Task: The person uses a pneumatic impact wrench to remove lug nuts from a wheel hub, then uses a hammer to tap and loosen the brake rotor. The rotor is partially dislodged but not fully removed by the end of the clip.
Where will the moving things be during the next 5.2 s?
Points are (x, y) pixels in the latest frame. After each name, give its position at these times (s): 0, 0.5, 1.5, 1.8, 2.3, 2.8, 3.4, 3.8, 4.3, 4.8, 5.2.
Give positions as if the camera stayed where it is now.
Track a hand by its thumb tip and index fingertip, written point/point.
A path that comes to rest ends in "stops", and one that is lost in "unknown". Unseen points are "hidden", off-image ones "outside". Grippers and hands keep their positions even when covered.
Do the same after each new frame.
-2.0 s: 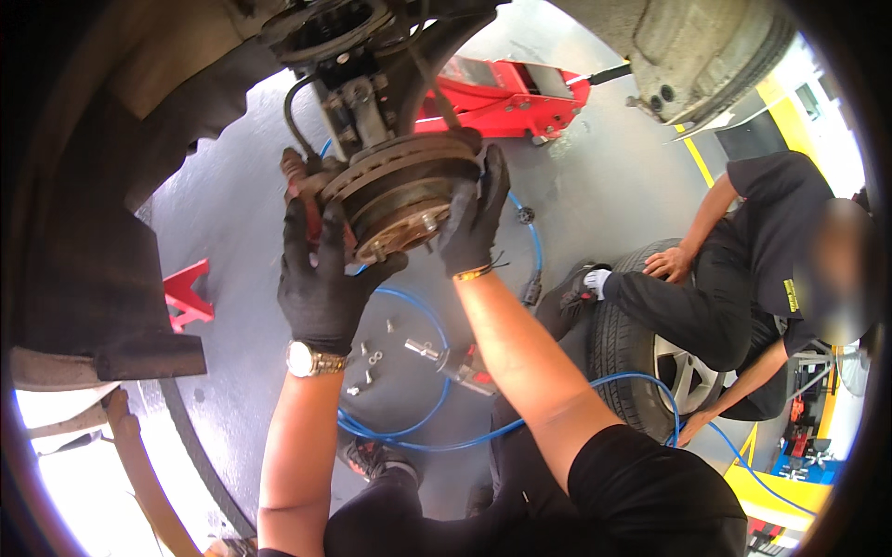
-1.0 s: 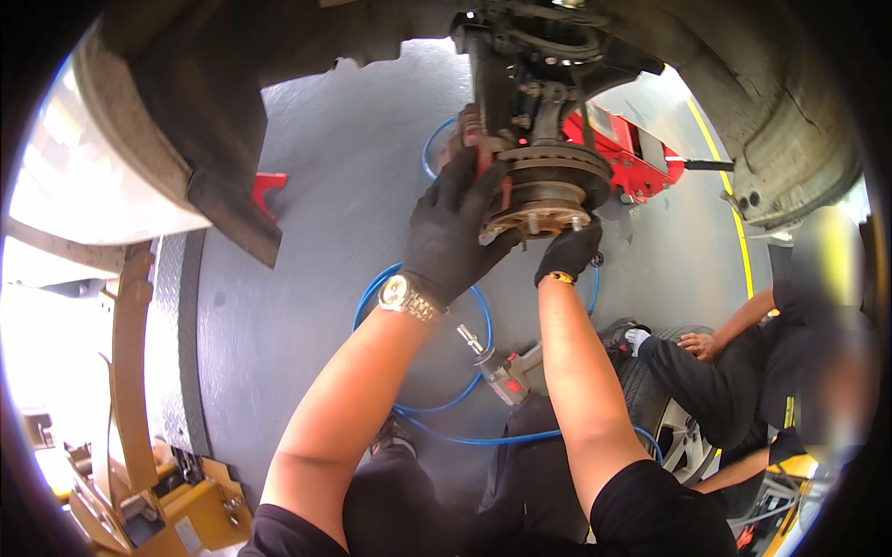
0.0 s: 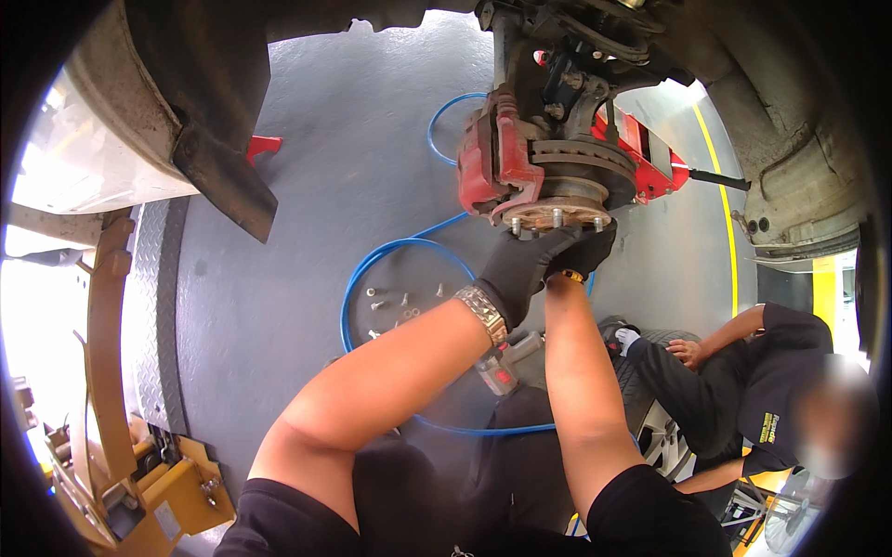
ball-peen hammer with wooden handle: hidden hidden hidden hidden hidden hidden hidden hidden hidden (742, 418) (637, 465)
left hand: (571, 264)/(578, 217) (562, 216)/(563, 220) (535, 218)/(535, 229) (538, 230)/(539, 233) (530, 237)/(543, 235) (524, 234)/(547, 237) (512, 222)/(533, 232) (510, 212)/(530, 228) (516, 218)/(536, 232) (530, 227)/(535, 236) (537, 233)/(542, 240)
right hand: (587, 218)/(595, 211) (600, 217)/(608, 205) (607, 205)/(592, 189) (603, 212)/(593, 197) (722, 288)/(721, 268) (719, 312)/(727, 308) (824, 371)/(831, 365) unknown

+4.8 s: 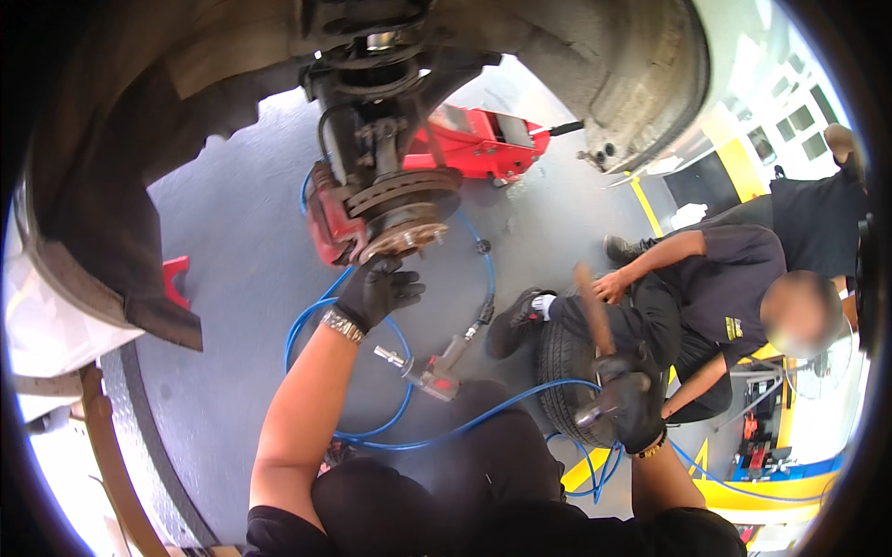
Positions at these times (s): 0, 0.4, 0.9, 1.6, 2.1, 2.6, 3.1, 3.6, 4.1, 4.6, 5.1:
ball-peen hammer with wooden handle: (604, 341) (566, 413) (507, 350) (526, 221) (533, 240) (517, 262) (552, 250) (511, 290) (537, 263) (504, 263) (507, 269)
left hand: (392, 260)/(403, 264) (399, 263)/(409, 265) (400, 257)/(413, 253) (407, 256)/(415, 250) (408, 264)/(413, 252) (405, 262)/(412, 257) (409, 270)/(411, 268) (407, 280)/(403, 275) (400, 283)/(403, 271) stops
right hand: (619, 384)/(612, 377) (612, 342)/(583, 348) (530, 402)/(523, 391) (547, 261)/(550, 259) (560, 306)/(557, 264) (561, 272)/(559, 278) (580, 268)/(570, 293) (553, 291)/(544, 309) (563, 272)/(548, 295) (551, 269)/(540, 290) (547, 289)/(533, 298)

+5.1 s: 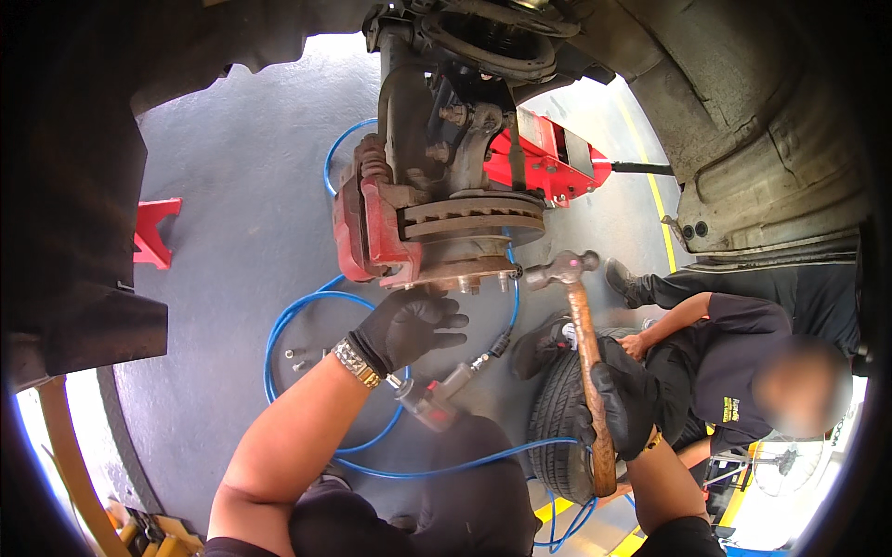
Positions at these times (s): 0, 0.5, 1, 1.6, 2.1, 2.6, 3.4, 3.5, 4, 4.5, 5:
ball-peen hammer with wooden handle: (588, 355) (604, 359) (579, 340) (603, 337) (572, 379) (632, 376) (595, 392) (581, 389) (574, 363) (645, 329) (594, 339)
brake rotor and hub assembly with red caliper: (460, 237) (456, 237) (456, 242) (459, 239) (457, 239) (462, 240) (455, 251) (455, 249) (446, 275) (455, 259) (454, 258)
left hand: (428, 311)/(446, 294) (415, 303)/(425, 284) (442, 313)/(446, 297) (436, 298)/(449, 287) (433, 302)/(437, 293) (434, 302)/(436, 292) (480, 305)/(478, 285) (483, 309)/(479, 283) (450, 328)/(464, 301) (489, 331)/(488, 302) (488, 318)/(485, 295)
right hand: (602, 367)/(580, 368) (599, 391)/(598, 369) (583, 365)/(575, 356) (628, 376)/(620, 359) (579, 416)/(576, 392) (618, 409)/(613, 387) (586, 420)/(586, 405) (560, 421)/(564, 406) (561, 383)/(556, 378) (597, 386)/(591, 362) (598, 369)/(595, 334)

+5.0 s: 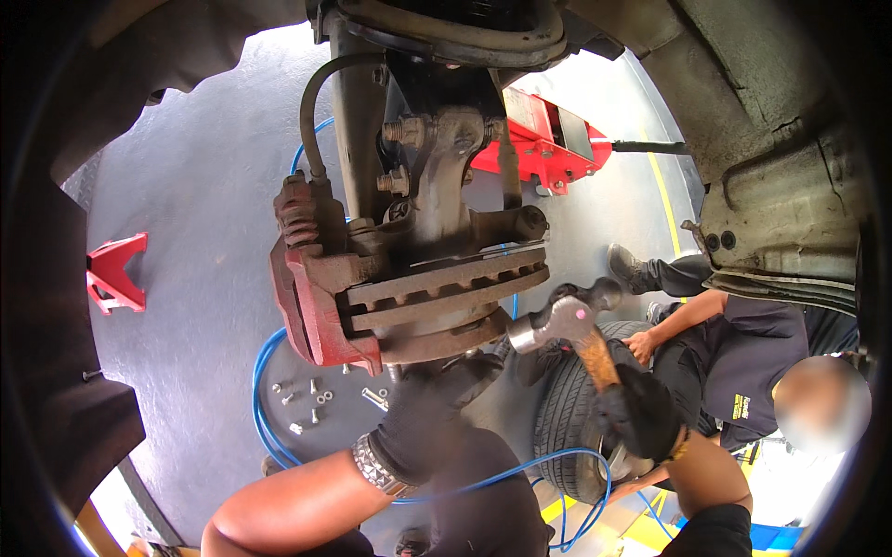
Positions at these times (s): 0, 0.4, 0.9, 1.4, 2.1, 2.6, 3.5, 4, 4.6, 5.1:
ball-peen hammer with wooden handle: (606, 376) (686, 345) (617, 361) (626, 348) (605, 352) (699, 328) (633, 400) (595, 423) (517, 390) (561, 409)
brake rotor and hub assembly with red caliper: (439, 304) (439, 307) (437, 307) (448, 302) (445, 294) (454, 292) (440, 295) (441, 293) (433, 289) (432, 289)
left hand: (483, 378)/(479, 345) (487, 394)/(490, 372) (459, 394)/(462, 352) (437, 397)/(446, 352) (430, 383)/(438, 362) (432, 392)/(448, 374) (405, 361)/(441, 331) (428, 400)/(427, 355) (421, 384)/(428, 352) (419, 381)/(433, 359)
right hand: (609, 410)/(608, 370) (629, 389)/(620, 356) (608, 389)/(605, 359) (623, 367)/(615, 357) (633, 382)/(618, 350) (631, 365)/(624, 354) (611, 439)/(613, 423) (575, 455)/(558, 460) (512, 424)/(510, 447) (536, 450)/(537, 453)

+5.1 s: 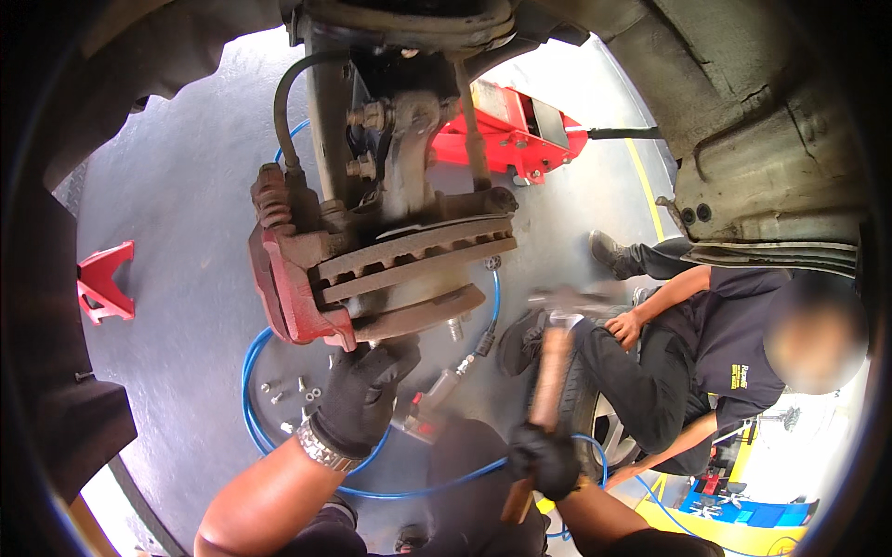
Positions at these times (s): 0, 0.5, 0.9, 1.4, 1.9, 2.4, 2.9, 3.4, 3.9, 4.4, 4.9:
ball-peen hammer with wooden handle: (548, 390) (602, 401) (619, 385) (588, 369) (499, 426) (540, 396) (566, 394) (518, 419) (587, 439) (683, 432) (728, 357)
brake rotor and hub assembly with red caliper: (413, 274) (423, 272) (417, 270) (417, 271) (409, 278) (416, 277) (417, 265) (405, 263) (430, 254) (418, 262) (432, 251)
left hand: (403, 366)/(417, 344) (408, 364)/(418, 338) (408, 363)/(416, 336) (407, 370)/(417, 339) (373, 331)/(426, 294) (418, 374)/(414, 335) (429, 359)/(427, 313) (421, 370)/(418, 306) (428, 372)/(425, 302) (430, 357)/(430, 308) (439, 323)/(439, 291)
right hand: (526, 432)/(527, 436) (557, 437)/(559, 454) (547, 429)/(558, 448) (515, 422)/(518, 430) (479, 464)/(491, 469) (495, 435)/(495, 444) (511, 400)/(518, 397) (528, 437)/(520, 422) (539, 442)/(558, 419) (610, 440)/(613, 437) (705, 358)/(664, 345)

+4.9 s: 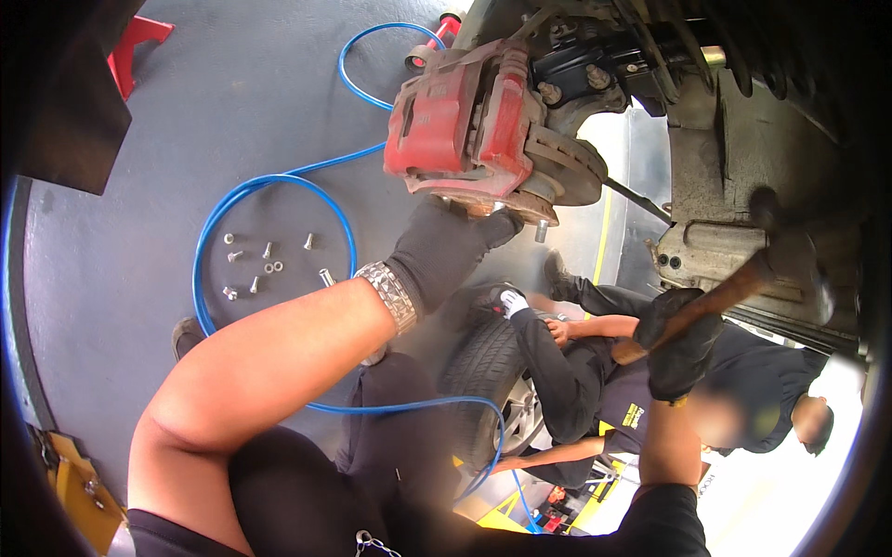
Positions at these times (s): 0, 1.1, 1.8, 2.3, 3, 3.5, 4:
ball-peen hammer with wooden handle: (711, 302) (433, 286) (417, 269) stops
brake rotor and hub assembly with red caliper: (534, 170) (519, 162) (526, 193) (526, 193) (526, 193) (526, 194) (528, 180)
left hand: (516, 223)/(512, 203) (443, 219)/(441, 212) (255, 486)/(252, 479) (91, 256)/(96, 236) (397, 330)/(401, 297) (464, 229)/(519, 182) (477, 204)/(547, 174)
right hand: (679, 320)/(647, 310) (436, 309)/(447, 305) (389, 305)/(389, 291) (482, 465)/(500, 450) (466, 403)/(481, 402) (464, 409)/(481, 411) (489, 373)/(496, 354)

